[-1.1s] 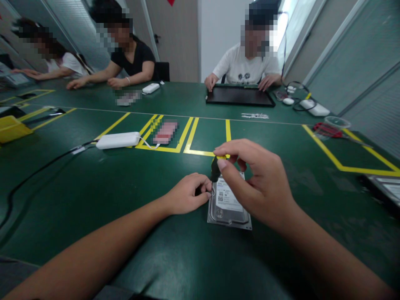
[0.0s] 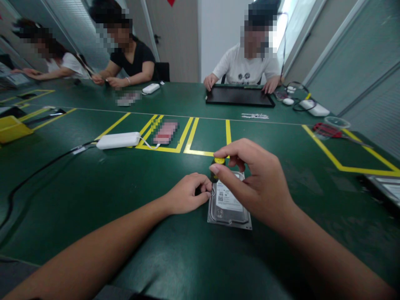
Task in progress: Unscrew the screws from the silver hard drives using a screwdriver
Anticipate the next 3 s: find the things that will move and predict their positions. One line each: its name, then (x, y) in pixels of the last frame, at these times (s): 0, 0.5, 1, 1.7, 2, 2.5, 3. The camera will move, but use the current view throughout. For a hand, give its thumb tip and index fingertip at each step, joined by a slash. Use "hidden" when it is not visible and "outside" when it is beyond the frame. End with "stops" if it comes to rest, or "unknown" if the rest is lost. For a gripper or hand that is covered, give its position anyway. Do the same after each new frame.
black and yellow screwdriver: (216, 169) (215, 168) (215, 168) (215, 166) (233, 154) (291, 194) (283, 189)
left hand: (209, 194)/(207, 192) (208, 194)/(208, 192) (209, 193)/(207, 193) (208, 194)/(208, 193) (207, 196)/(207, 190) (209, 196)/(208, 193) (218, 202)/(217, 202)
right hand: (218, 166)/(217, 161) (220, 166)/(219, 161) (217, 166)/(216, 158) (209, 171)/(212, 161) (225, 159)/(232, 155) (288, 194)/(276, 182) (290, 204)/(272, 192)

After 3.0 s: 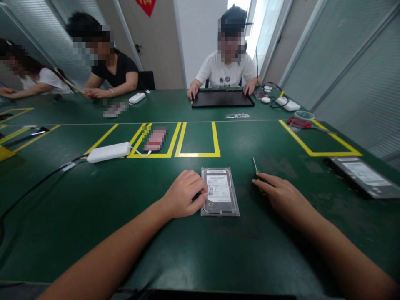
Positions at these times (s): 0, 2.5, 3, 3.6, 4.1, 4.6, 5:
tiny metal screw: hidden hidden hidden hidden (217, 187) (222, 193) (209, 185)
left hand: (206, 195)/(206, 195) (232, 216)/(233, 191) (231, 215)/(232, 191) (232, 217)/(232, 191) (216, 195)/(219, 185) (218, 196)/(223, 195) (206, 185)/(208, 187)

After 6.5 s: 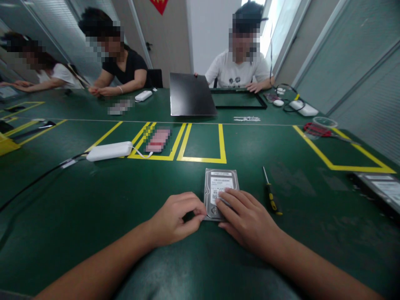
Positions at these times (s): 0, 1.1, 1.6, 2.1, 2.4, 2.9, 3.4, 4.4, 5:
black and yellow screwdriver: (270, 194) (270, 194) (270, 194) (270, 194) (270, 194) (264, 177) (272, 174) (229, 168) (213, 192)
right hand: (222, 221)/(216, 204) (222, 221)/(216, 204) (223, 221)/(216, 205) (228, 217)/(225, 209) (254, 198)/(257, 202) (266, 198)/(269, 195) (275, 181)/(282, 180) (237, 165)/(236, 157) (217, 193)/(218, 187)

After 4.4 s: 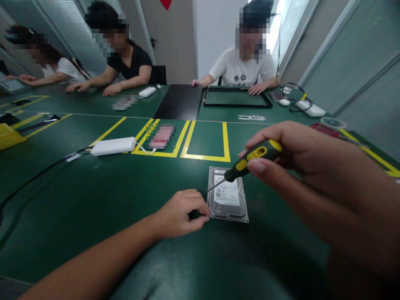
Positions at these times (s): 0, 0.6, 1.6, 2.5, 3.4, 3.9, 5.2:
black and yellow screwdriver: (247, 163) (227, 187) (221, 189) (220, 190) (217, 189) (215, 190) (214, 187)
right hand: (250, 161)/(248, 154) (226, 190)/(226, 184) (224, 193)/(215, 185) (223, 195)/(216, 186) (222, 193)/(215, 185) (218, 193)/(212, 185) (220, 190)/(211, 179)

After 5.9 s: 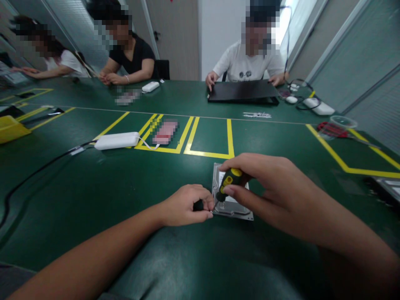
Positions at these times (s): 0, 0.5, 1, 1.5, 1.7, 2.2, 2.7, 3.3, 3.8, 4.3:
black and yellow screwdriver: (228, 183) (226, 188) (225, 191) (225, 193) (224, 191) stops
right hand: (230, 186)/(220, 175) (227, 193)/(220, 183) (228, 195)/(221, 185) (230, 194)/(225, 194) (235, 194)/(224, 187) (233, 187)/(226, 182) (229, 189)/(224, 181) (230, 189)/(225, 182) (229, 189)/(226, 185) (233, 191)/(227, 188)

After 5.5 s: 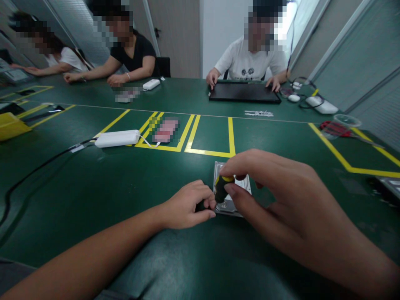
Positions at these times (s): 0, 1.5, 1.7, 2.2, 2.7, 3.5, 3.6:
left hand: (214, 214)/(216, 207) (214, 214)/(210, 210) stops

